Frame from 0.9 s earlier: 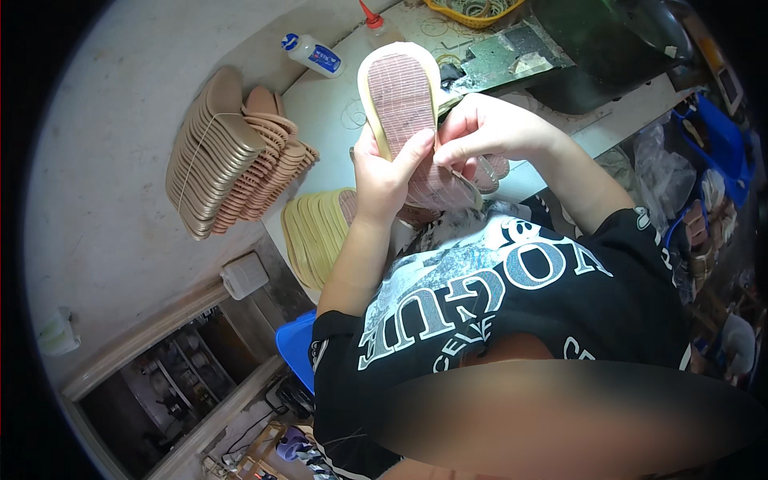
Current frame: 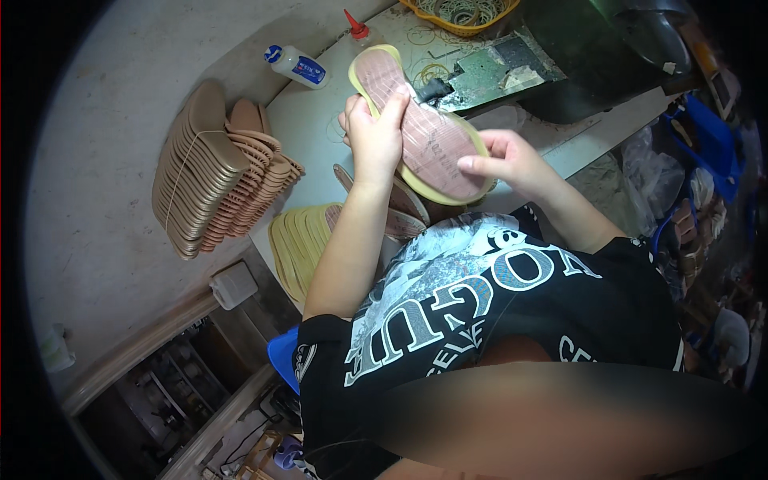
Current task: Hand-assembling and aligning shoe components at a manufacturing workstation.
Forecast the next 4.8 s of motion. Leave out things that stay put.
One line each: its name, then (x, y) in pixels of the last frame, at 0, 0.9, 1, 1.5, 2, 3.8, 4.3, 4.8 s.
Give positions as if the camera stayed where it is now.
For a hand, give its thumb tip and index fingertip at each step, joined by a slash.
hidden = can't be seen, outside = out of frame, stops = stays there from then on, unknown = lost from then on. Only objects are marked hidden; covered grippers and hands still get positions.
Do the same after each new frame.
pink insole with yellow edge trim: (419, 130) (381, 125) (378, 124) (371, 138) (379, 169) (391, 103) (393, 124) (375, 155)
left hand: (404, 92)/(394, 95) (397, 115)/(381, 99) (396, 114)/(380, 104) (391, 116)/(376, 113) (393, 120)/(380, 133) (403, 113)/(404, 78) (407, 120)/(388, 113) (410, 119)/(396, 128)
right hand: (463, 170)/(449, 165) (425, 128)/(409, 146) (425, 127)/(410, 146) (425, 114)/(409, 133) (419, 110)/(406, 125) (425, 129)/(413, 146) (433, 115)/(418, 138) (431, 109)/(415, 129)

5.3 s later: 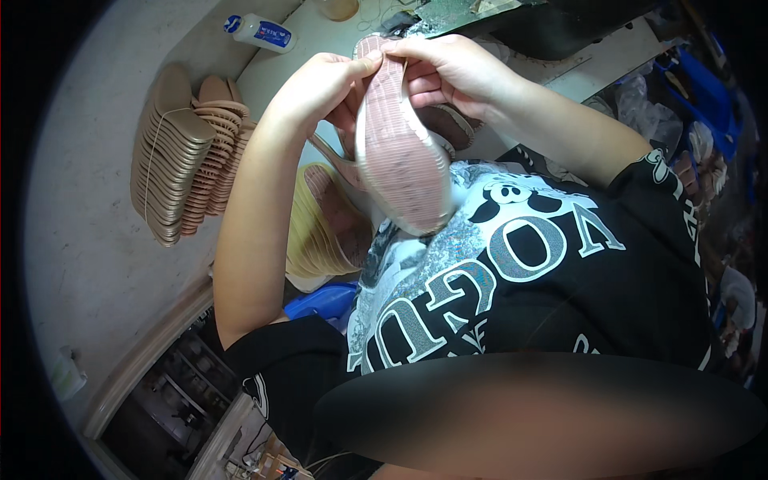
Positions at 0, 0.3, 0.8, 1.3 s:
pink insole with yellow edge trim: (392, 130) (428, 96) (388, 71) (376, 133)
left hand: (382, 58)/(369, 92) (379, 51)/(359, 92) (340, 25)/(335, 61) (352, 134)/(273, 96)
right hand: (392, 48)/(386, 65) (438, 89)/(429, 104) (410, 60)/(406, 80) (431, 161)/(396, 150)

